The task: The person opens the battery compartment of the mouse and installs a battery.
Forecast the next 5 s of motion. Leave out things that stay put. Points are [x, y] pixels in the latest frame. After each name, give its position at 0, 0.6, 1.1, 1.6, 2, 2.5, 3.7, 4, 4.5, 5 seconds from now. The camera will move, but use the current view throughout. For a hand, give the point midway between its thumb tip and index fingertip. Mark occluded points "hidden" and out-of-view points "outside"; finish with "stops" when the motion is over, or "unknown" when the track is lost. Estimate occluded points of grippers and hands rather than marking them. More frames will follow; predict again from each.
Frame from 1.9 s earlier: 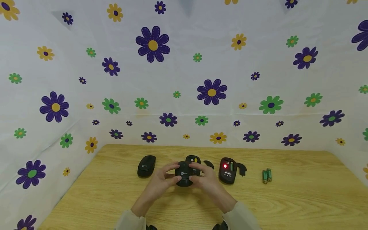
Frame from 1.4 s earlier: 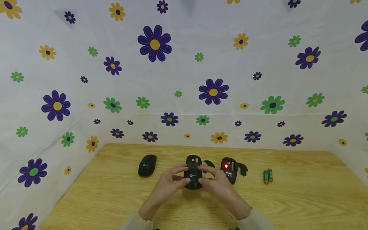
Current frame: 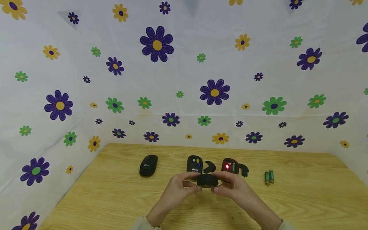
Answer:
black wireless mouse: [208, 181] [210, 188] [215, 189] [218, 194] [221, 196] [220, 197] [220, 199] [220, 198] [221, 200] [217, 196]
black curved battery cover: hidden [213, 174] [219, 173] [222, 177] [225, 179] [225, 180] [224, 180] [224, 179] [228, 169] [241, 170]
left hand: [202, 180] [204, 180] [210, 181] [213, 184] [215, 186] [215, 187] [216, 190] [215, 189] [216, 190] [212, 187]
right hand: [212, 179] [216, 182] [221, 179] [224, 180] [225, 183] [224, 183] [224, 183] [225, 180] [230, 169] [243, 169]

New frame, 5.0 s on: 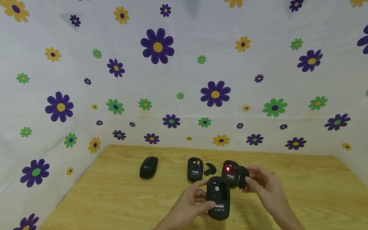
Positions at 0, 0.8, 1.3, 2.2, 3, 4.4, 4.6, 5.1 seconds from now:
black curved battery cover: [242, 172] [244, 186] [247, 196] [253, 203] stops
right hand: [244, 172] [246, 183] [248, 193] [254, 199] [260, 193] [275, 174] stops

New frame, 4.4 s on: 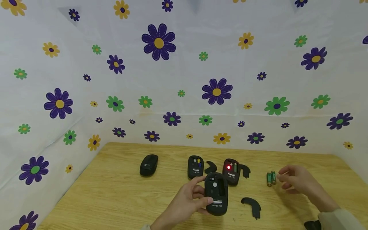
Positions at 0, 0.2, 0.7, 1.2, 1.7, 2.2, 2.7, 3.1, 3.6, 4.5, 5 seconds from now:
green AA battery: [274, 178] [274, 178] [274, 178] [274, 178] [274, 179] [276, 180] [280, 182] [281, 178] [276, 179] [266, 179] [258, 180]

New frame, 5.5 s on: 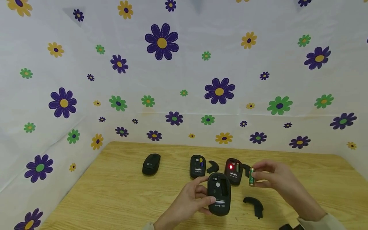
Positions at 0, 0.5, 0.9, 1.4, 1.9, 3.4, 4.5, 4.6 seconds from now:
green AA battery: [252, 177] [243, 179] [236, 178] [230, 179] [229, 180] [222, 185] [223, 189] [223, 189]
right hand: [250, 171] [241, 172] [234, 171] [229, 171] [227, 172] [220, 171] [218, 175] [217, 175]

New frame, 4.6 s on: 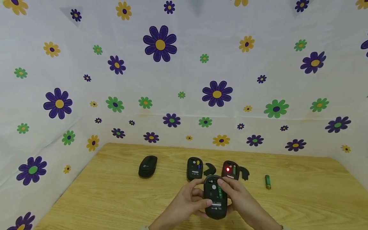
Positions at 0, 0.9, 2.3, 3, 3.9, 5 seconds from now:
black wireless mouse: [216, 197] [215, 197] [221, 200] [227, 204] [234, 204] [239, 205]
green AA battery: [220, 192] [220, 193] [225, 192] [230, 196] [236, 197] [241, 198]
left hand: [210, 187] [210, 188] [215, 190] [221, 197] [227, 202] [230, 199]
right hand: [215, 178] [214, 181] [226, 189] [233, 196] [240, 198] [248, 197]

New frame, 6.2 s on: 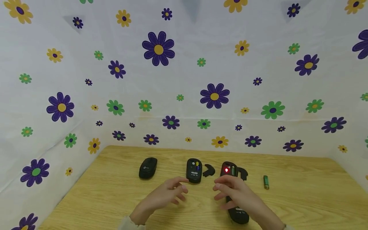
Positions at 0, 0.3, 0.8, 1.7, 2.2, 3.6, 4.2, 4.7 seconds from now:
left hand: [188, 182] [179, 177] [169, 173] [148, 165] [139, 162] [140, 159] [140, 158] [145, 159]
right hand: [215, 181] [201, 179] [185, 175] [171, 170] [166, 171] [160, 161] [159, 160] [157, 161]

